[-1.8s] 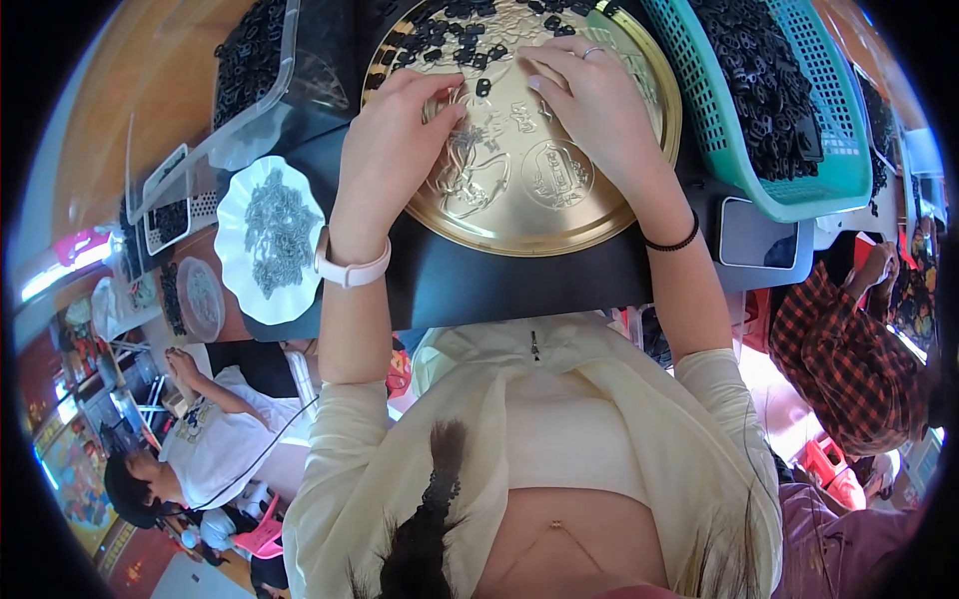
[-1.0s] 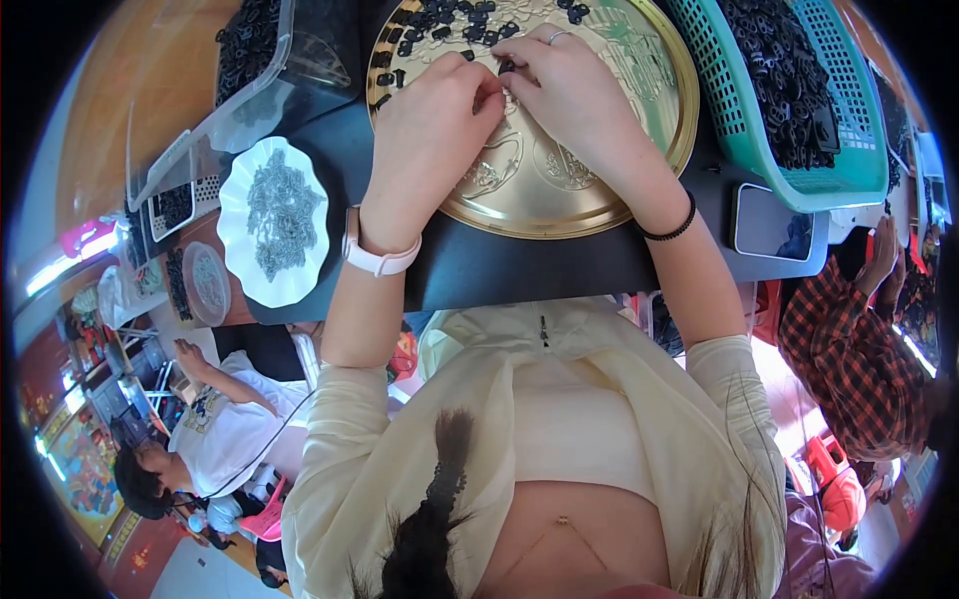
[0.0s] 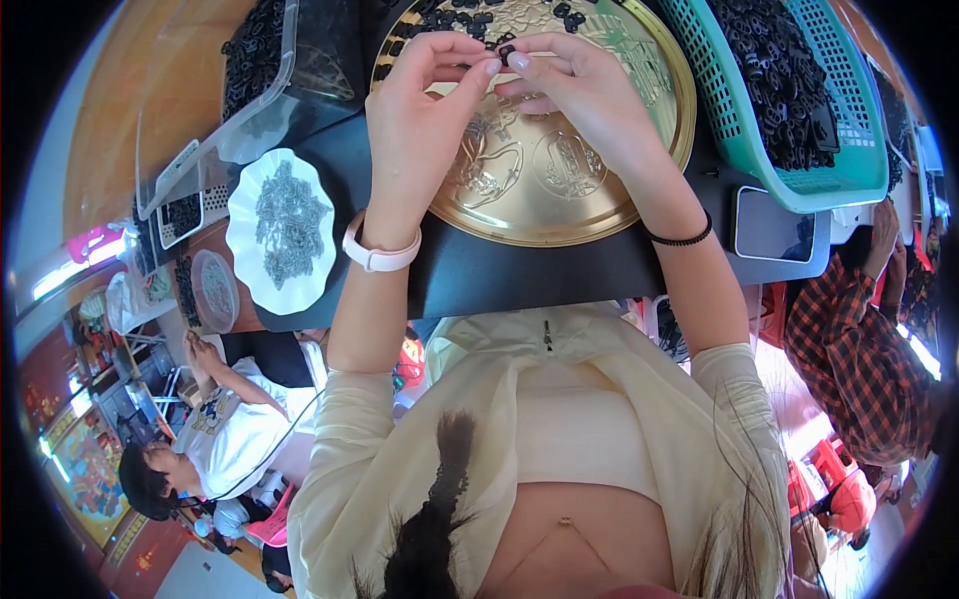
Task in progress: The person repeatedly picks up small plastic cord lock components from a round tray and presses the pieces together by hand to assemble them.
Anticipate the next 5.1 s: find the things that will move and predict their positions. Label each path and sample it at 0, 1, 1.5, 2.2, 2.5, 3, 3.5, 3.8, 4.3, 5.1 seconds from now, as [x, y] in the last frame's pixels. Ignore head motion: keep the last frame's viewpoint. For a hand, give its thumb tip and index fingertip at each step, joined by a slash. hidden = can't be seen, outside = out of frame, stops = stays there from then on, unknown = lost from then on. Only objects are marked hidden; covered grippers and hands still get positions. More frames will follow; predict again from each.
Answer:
black cord lock plunger: [505, 52] [556, 18] [545, 16] [517, 39] [516, 48] [519, 61] [516, 40] [527, 37] [534, 38] hidden
black cord lock housing: hidden hidden [500, 27] [499, 39] [502, 49] [509, 61] [508, 41] [519, 34] [521, 42] hidden
left hand: [491, 68]/[479, 52] outside [485, 30]/[495, 21] [484, 43]/[487, 28] [489, 51]/[493, 36] [492, 62]/[502, 48] [476, 40]/[485, 28] [477, 38]/[488, 22] [481, 45]/[492, 25] [427, 26]/[475, 24]
right hand: [517, 58]/[507, 51] [563, 23]/[556, 19] [561, 20]/[544, 1] [531, 50]/[528, 30] [535, 48]/[519, 37] [531, 61]/[487, 41] [524, 54]/[483, 28] [531, 55]/[494, 18] [532, 59]/[505, 19] [712, 7]/outside

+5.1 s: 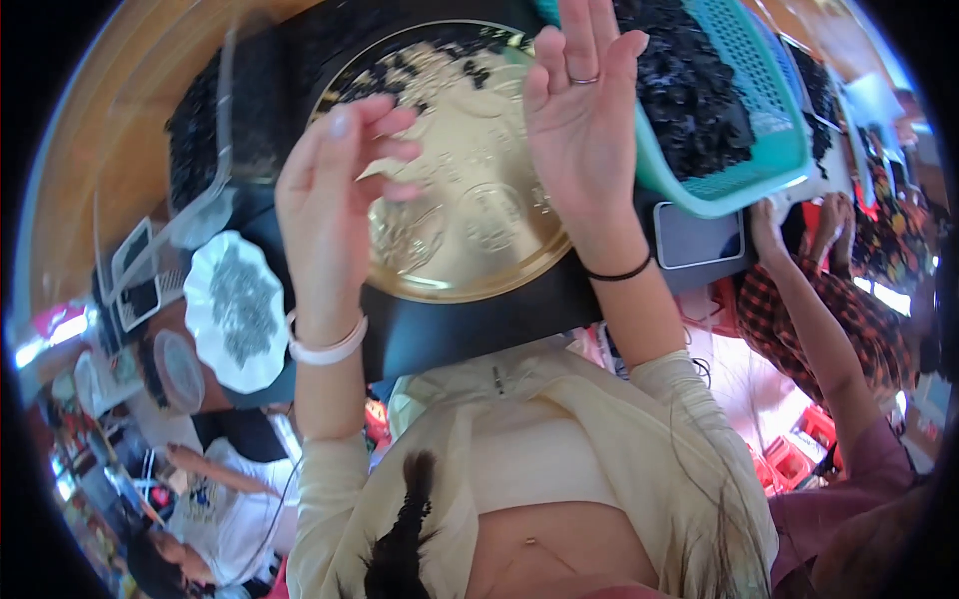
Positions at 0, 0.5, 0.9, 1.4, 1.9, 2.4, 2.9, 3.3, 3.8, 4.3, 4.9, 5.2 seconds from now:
black cord lock plunger: hidden hidden hidden [374, 126] [410, 119] [413, 117] [445, 87] [469, 67] [461, 83] [455, 87] [443, 99] [441, 93]
black cord lock housing: hidden hidden hidden hidden hidden hidden hidden hidden [411, 76] [425, 89] stops
left hand: [339, 117]/[383, 104] [365, 148]/[365, 132] [378, 146]/[370, 129] [371, 136]/[362, 128] [401, 134]/[400, 115] [412, 135]/[405, 118] [439, 118]/[436, 106] [388, 53]/[385, 43] [392, 81]/[400, 69] [410, 102]/[417, 86] stops
right hand: [599, 44]/outside [482, 102]/[470, 76] [468, 107]/[451, 93] [438, 193]/[434, 186] [440, 120]/[430, 100] [437, 122]/[436, 102] [448, 100]/[435, 98] [481, 71]/[482, 69] [470, 81]/[463, 67] [467, 83]/[459, 75] [455, 96]/[450, 86] [456, 92]/[437, 80]

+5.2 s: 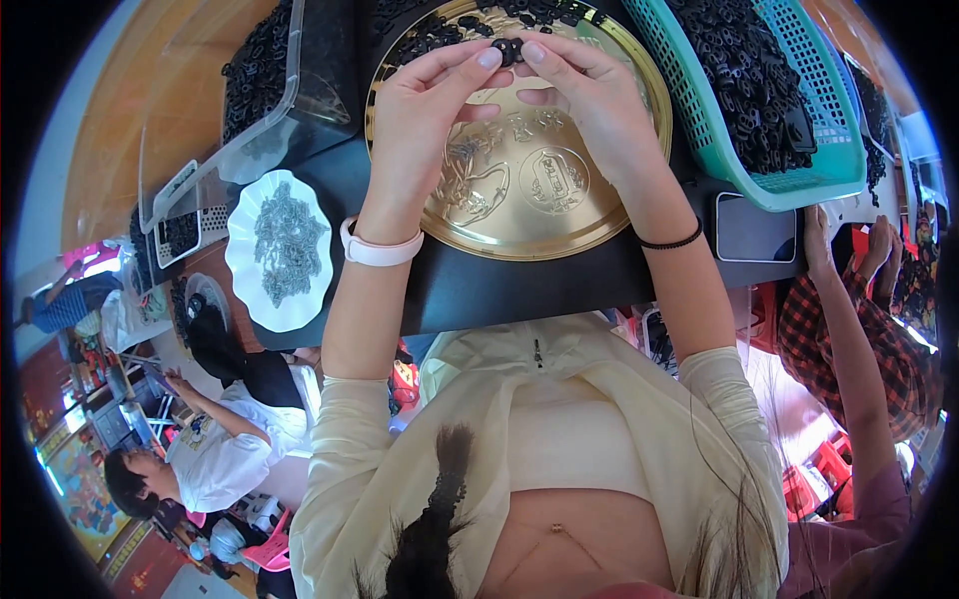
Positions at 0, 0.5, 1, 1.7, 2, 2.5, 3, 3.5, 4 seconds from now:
left hand: [489, 60]/[491, 45] [481, 70]/[492, 49] outside [550, 44]/[552, 29] [520, 27]/[522, 23] [446, 75]/[448, 54] [438, 92]/[443, 70] [446, 96]/[448, 78] [450, 93]/[443, 84]
right hand: [533, 51]/[513, 40] [532, 59]/[491, 34] [559, 38]/[504, 31] [507, 119]/[507, 129] [533, 105]/[526, 92] [496, 157]/[487, 146] [504, 111]/[492, 92] [508, 105]/[493, 78] [510, 98]/[496, 72]

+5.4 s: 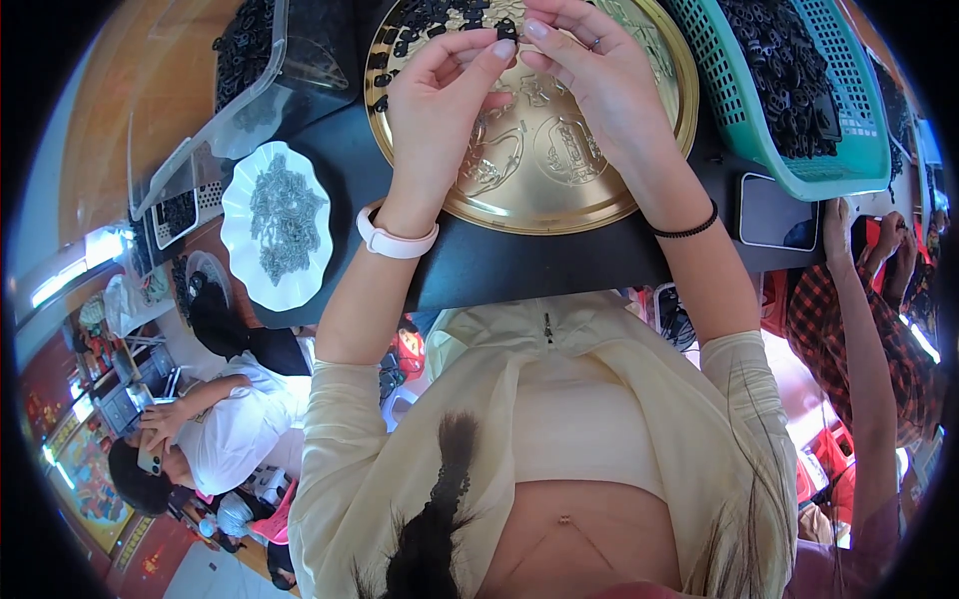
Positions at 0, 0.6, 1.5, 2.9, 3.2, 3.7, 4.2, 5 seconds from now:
black cord lock plunger: [506, 31] [508, 43] [546, 10] [528, 19] [523, 25] [530, 19] [521, 26] [525, 38]
black cord lock housing: hidden hidden hidden [497, 24] [506, 28] [497, 20] [503, 21] [514, 37]
left hand: [506, 52]/[499, 37] [507, 60]/[507, 47] outside [491, 36]/[499, 3] [502, 38]/[506, 4] [494, 28]/[496, 7] [496, 26]/[496, 4] [504, 42]/[512, 18]
right hand: [517, 56]/[508, 31] [523, 47]/[516, 23] [561, 9]/outside [550, 20]/[534, 0] [543, 23]/[529, 6] [544, 22]/[530, 7] [540, 25]/[528, 10] [538, 25]/[488, 16]

